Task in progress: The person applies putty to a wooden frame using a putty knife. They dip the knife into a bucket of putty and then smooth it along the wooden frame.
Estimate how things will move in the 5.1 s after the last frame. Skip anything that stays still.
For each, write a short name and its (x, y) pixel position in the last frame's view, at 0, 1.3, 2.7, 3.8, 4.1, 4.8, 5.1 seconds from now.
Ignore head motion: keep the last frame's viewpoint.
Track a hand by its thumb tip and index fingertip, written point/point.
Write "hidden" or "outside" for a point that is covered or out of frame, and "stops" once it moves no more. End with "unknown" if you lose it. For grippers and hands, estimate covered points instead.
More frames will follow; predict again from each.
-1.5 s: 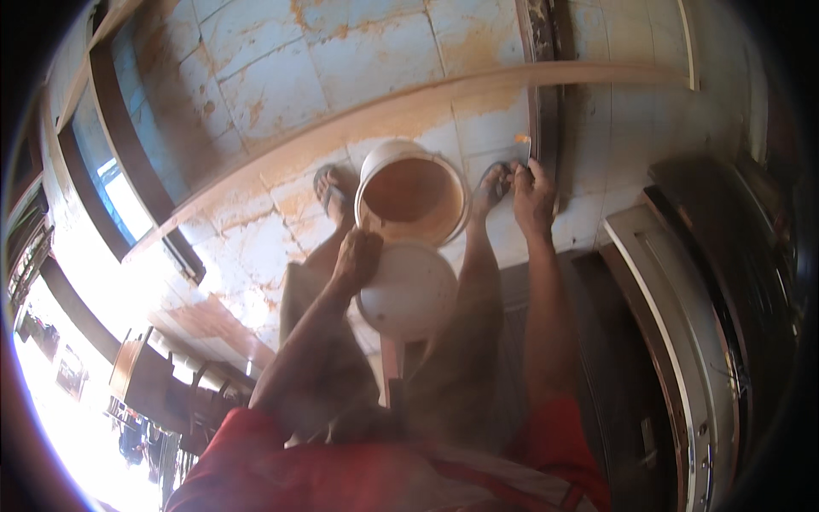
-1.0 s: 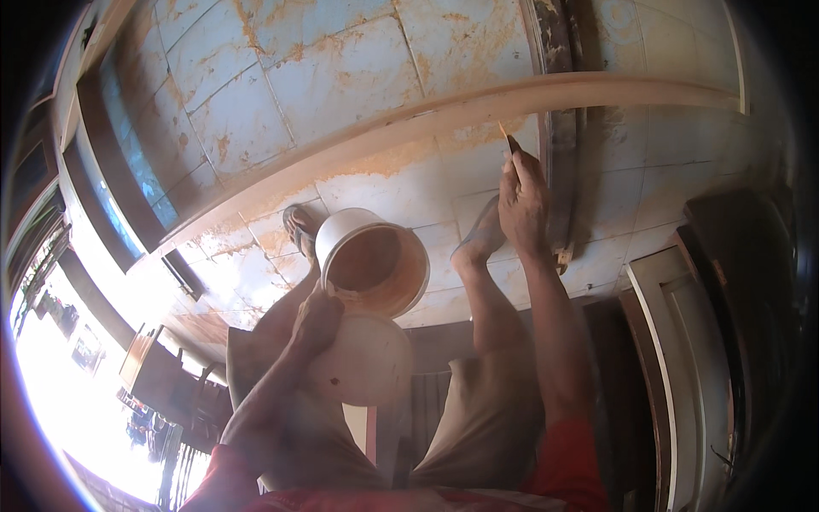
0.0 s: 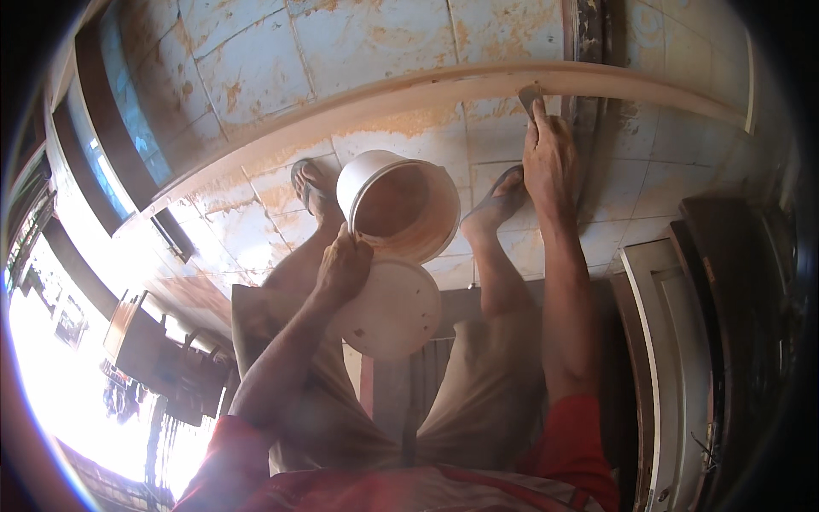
white plastic putty bucket: (398, 206) (516, 271) (716, 24) (684, 16) stops
round white bucket lid: (388, 308) (454, 376) (697, 85) (602, 24) (589, 11) (584, 19) (591, 18)
putty knife: (530, 100) (581, 316) (751, 232) hidden hidden hidden hidden
left hand: (362, 242)/(355, 234) (433, 314)/(430, 316) (702, 59)/(687, 49) (602, 35)/(585, 28) (584, 27)/(569, 16) (585, 25)/(563, 20) (593, 26)/(567, 18)
right hand: (533, 127)/(538, 106) (581, 343)/(590, 316) (751, 247)/(744, 245) (668, 10)/(661, 0) (675, 5)/outside (684, 15)/(681, 14) (672, 17)/(664, 11)

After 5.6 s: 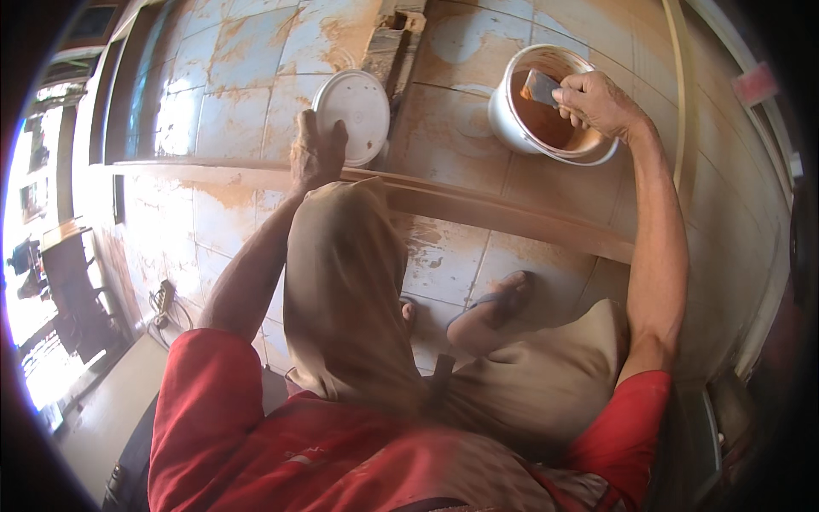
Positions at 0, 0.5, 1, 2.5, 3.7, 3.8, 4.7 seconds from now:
putty knife: (541, 88) (595, 126) (623, 217) (594, 254) (596, 249) (596, 245) (619, 251)
right hand: (556, 92)/(566, 112) (598, 130)/(604, 143) (625, 234)/(619, 245) (593, 261)/(600, 252) (593, 259)/(605, 242) (591, 259)/(604, 243) (620, 266)/(628, 244)

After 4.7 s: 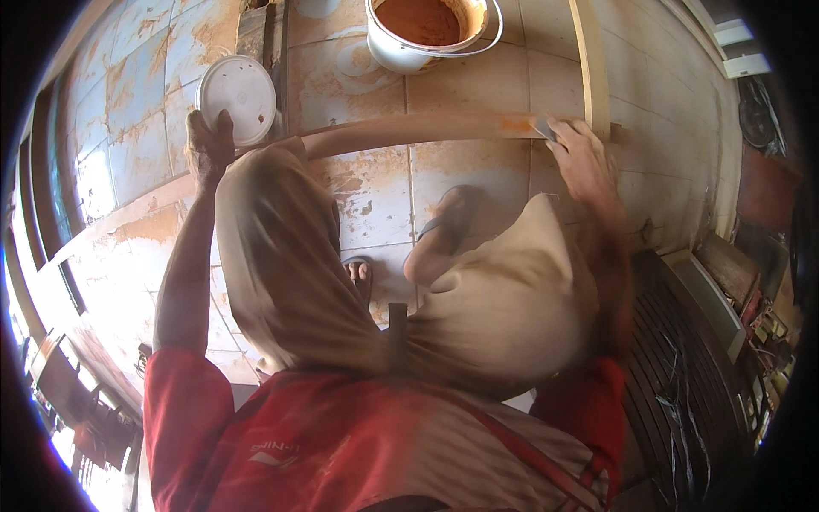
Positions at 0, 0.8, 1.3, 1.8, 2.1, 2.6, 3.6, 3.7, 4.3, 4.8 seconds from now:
white plastic putty bucket: (425, 28) (425, 28) (425, 28) (425, 28) (425, 28) (425, 28) (425, 28) (425, 28) (425, 28) (412, 17)
round white bucket lid: (237, 101) (227, 108) (216, 116) (216, 115) (214, 117) (205, 122) (200, 125) (197, 130) (320, 35) (399, 96)
putty knife: (543, 129) (625, 147) (588, 167) (612, 155) (610, 151) (601, 148) (625, 153) (613, 146) (548, 43) (534, 27)
left hand: (222, 115)/(204, 117) (211, 117)/(191, 120) (203, 120)/(183, 128) (198, 124)/(170, 133) (198, 123)/(169, 133) (189, 129)/(166, 140) (185, 131)/(157, 144) (184, 135)/(160, 145) (251, 29)/(254, 29) (380, 52)/(367, 53)
right hand: (550, 143)/(550, 119) (620, 160)/(624, 150) (590, 179)/(596, 166) (611, 164)/(603, 167) (609, 162)/(600, 163) (613, 168)/(609, 142) (638, 176)/(632, 151) (630, 170)/(627, 146) (557, 53)/(549, 45) (545, 42)/(533, 55)

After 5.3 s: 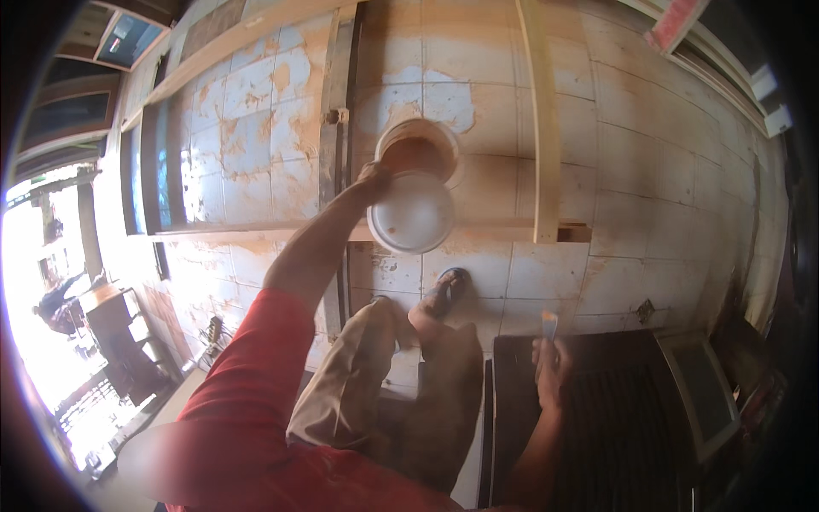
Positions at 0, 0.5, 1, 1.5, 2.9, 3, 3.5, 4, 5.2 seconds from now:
white plastic putty bucket: (417, 151) (267, 163) (296, 101) (379, 17) (393, 24) stops
round white bucket lid: (411, 212) (272, 236) (292, 175) hidden (329, 33) stops
putty knife: (549, 329) (569, 256) (584, 132) outside hidden hidden hidden hidden outside
left hand: (387, 171)/(387, 178) (241, 206)/(246, 208) (271, 125)/(273, 132) (361, 36)/(357, 37) outside outside outside stops
right hand: (546, 342)/(538, 344) (551, 399)/(547, 390) (583, 138)/(574, 154) outside (398, 40)/(401, 43) (399, 49)/(405, 52) (396, 55)/(399, 61) (403, 41)/(407, 42) outside

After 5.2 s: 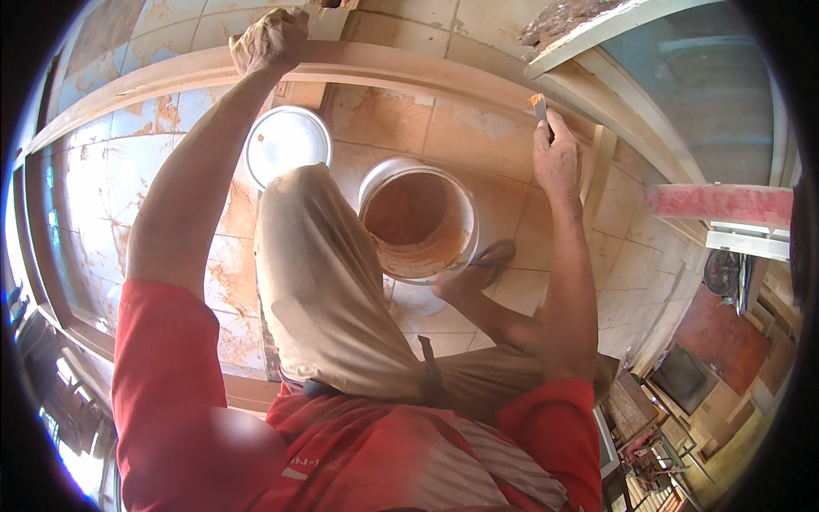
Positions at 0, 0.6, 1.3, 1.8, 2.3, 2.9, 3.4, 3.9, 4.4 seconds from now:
putty knife: (540, 110) (530, 116) (557, 124) (542, 142) (629, 175) (607, 176) (622, 167) (619, 152) (620, 154)
left hand: (299, 11)/(289, 23) (299, 9)/(288, 21) (301, 10)/(289, 20) (291, 13)/(278, 23) (284, 10)/(270, 20) (257, 14)/(246, 25) stops
right hand: (544, 126)/(544, 109) (533, 128)/(539, 111) (553, 137)/(563, 124) (545, 148)/(546, 142) (625, 183)/(629, 170) (611, 189)/(604, 183) (620, 174)/(608, 175) (617, 167)/(621, 155) (635, 180)/(630, 157)

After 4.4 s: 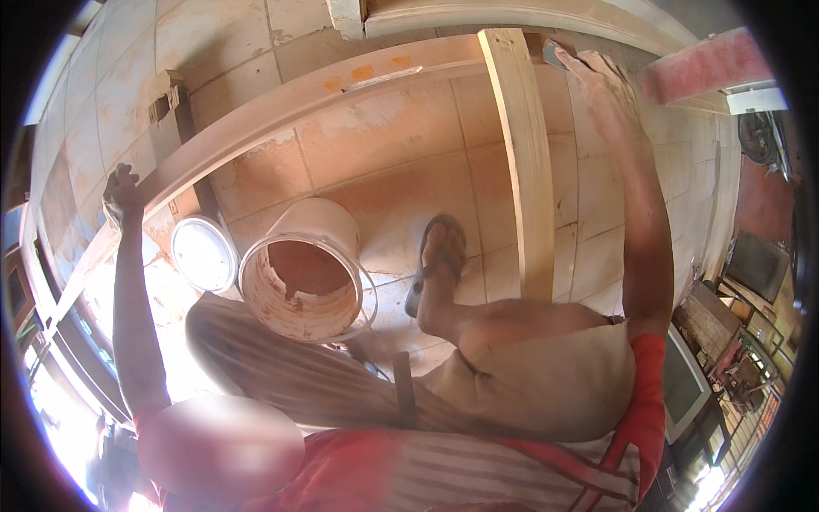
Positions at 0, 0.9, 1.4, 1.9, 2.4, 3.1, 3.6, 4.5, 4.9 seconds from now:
white plastic putty bucket: (302, 273) (302, 273) (302, 273) (302, 273) (302, 273) (302, 273) (302, 273) (322, 269) (283, 355)
round white bucket lid: (203, 255) (203, 255) (203, 255) (203, 255) (203, 255) (204, 253) (213, 334) (309, 360) (344, 467)
putty knife: (554, 55) (548, 65) (544, 53) hidden hidden hidden hidden (336, 239) (303, 374)
left hand: (123, 164)/(127, 166) (121, 169)/(126, 170) (127, 165)/(129, 164) (136, 154)/(135, 152) (200, 270)/(195, 265) (202, 267)/(205, 257) (196, 368)/(198, 361) (306, 285)/(304, 275) (289, 386)/(289, 370)
right hand: (593, 80)/(570, 52) (583, 81)/(552, 54) (585, 81)/(557, 54) (431, 200)/(403, 187) (319, 280)/(328, 274) (321, 251)/(327, 248) (294, 281)/(305, 269) (349, 244)/(365, 225) (313, 395)/(315, 359)

